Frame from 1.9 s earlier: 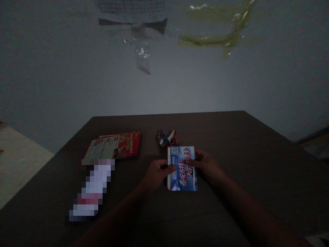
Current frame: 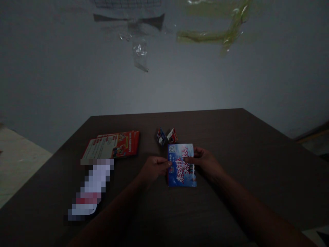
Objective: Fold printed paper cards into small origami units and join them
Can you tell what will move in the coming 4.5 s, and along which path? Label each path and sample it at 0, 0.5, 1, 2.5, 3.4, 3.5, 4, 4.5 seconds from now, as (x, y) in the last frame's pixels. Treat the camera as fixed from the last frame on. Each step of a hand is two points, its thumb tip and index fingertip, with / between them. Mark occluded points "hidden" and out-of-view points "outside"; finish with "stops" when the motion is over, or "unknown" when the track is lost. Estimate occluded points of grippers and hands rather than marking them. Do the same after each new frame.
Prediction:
left hand: (174, 163)/(174, 166) (175, 163)/(174, 167) (174, 163)/(173, 167) (171, 168)/(168, 175) (170, 169)/(168, 175) (170, 169)/(168, 175) (171, 167)/(167, 174) (169, 167)/(167, 173)
right hand: (185, 160)/(185, 152) (185, 160)/(185, 152) (185, 161)/(185, 153) (184, 164)/(188, 144) (179, 171)/(174, 157) (177, 178)/(172, 162) stops

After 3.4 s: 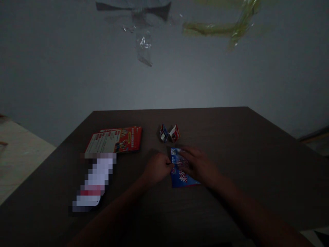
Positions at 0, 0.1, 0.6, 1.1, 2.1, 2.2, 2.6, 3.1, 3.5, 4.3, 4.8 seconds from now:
left hand: (172, 166)/(170, 171) (171, 166)/(170, 171) (172, 164)/(169, 170) (171, 163)/(168, 169) (171, 163)/(168, 169) (171, 163)/(168, 169) (171, 164)/(168, 169) (171, 166)/(174, 160) (174, 177)/(175, 163) (174, 184)/(173, 162) (174, 184)/(175, 158)
right hand: (181, 168)/(176, 154) (179, 174)/(174, 158) (178, 177)/(173, 159) stops

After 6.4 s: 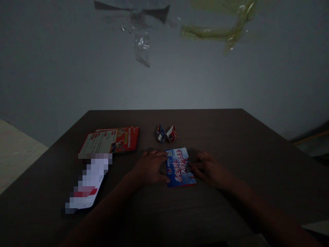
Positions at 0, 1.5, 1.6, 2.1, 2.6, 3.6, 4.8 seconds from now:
right hand: (193, 169)/(190, 170) (190, 166)/(187, 161) (191, 168)/(188, 160) (190, 164)/(187, 161) (193, 177)/(188, 161) (196, 186)/(188, 166) (197, 187)/(185, 148)

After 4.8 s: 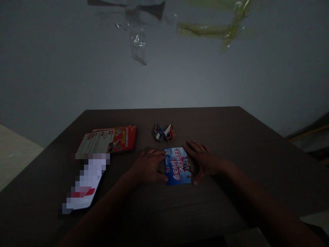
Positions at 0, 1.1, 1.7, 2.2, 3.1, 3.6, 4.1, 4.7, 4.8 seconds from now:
blue printed paper flyer: (178, 166) (178, 166) (175, 163) (173, 161) (178, 169) (175, 168) stops
left hand: (168, 182)/(168, 158) (179, 194)/(180, 164) (178, 188)/(176, 163) (179, 186)/(176, 162) (167, 159)/(161, 152) (179, 173)/(183, 164) (177, 171)/(181, 163) stops
right hand: (195, 184)/(183, 146) (196, 187)/(183, 145) (193, 181)/(185, 145) (185, 163)/(184, 164) (184, 160)/(184, 155) (183, 161)/(181, 159) (181, 162)/(180, 161) (186, 177)/(179, 149) (187, 181)/(179, 148)

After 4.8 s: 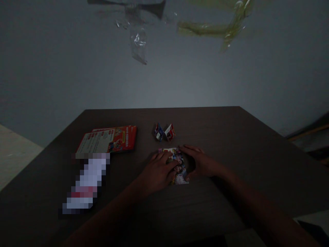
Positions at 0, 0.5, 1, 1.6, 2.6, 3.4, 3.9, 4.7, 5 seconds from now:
blue printed paper flyer: (174, 166) (174, 166) (174, 166) (172, 160) (173, 157) (172, 156) (173, 156) (175, 163) (175, 166)
left hand: (177, 172)/(181, 163) (180, 189)/(181, 163) (181, 190)/(182, 164) (178, 179)/(179, 168) (168, 166)/(167, 165) (165, 159)/(159, 162) (174, 163)/(177, 156) (177, 156)/(177, 155) (177, 156)/(176, 156)
right hand: (187, 181)/(179, 148) (191, 189)/(177, 150) (189, 186)/(177, 151) (186, 166)/(181, 163) (186, 162)/(184, 162) (184, 161)/(184, 162) (184, 161)/(184, 164) (183, 155)/(181, 154) (182, 157)/(180, 157)

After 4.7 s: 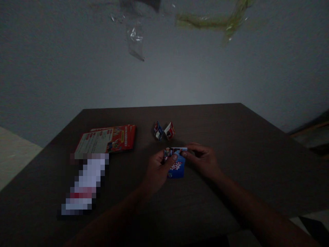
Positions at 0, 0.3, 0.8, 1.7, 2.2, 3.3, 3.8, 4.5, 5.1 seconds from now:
blue printed paper flyer: (175, 162) (175, 165) (176, 166) (176, 169) (176, 169) (176, 169) (177, 170) (178, 169) (180, 166)

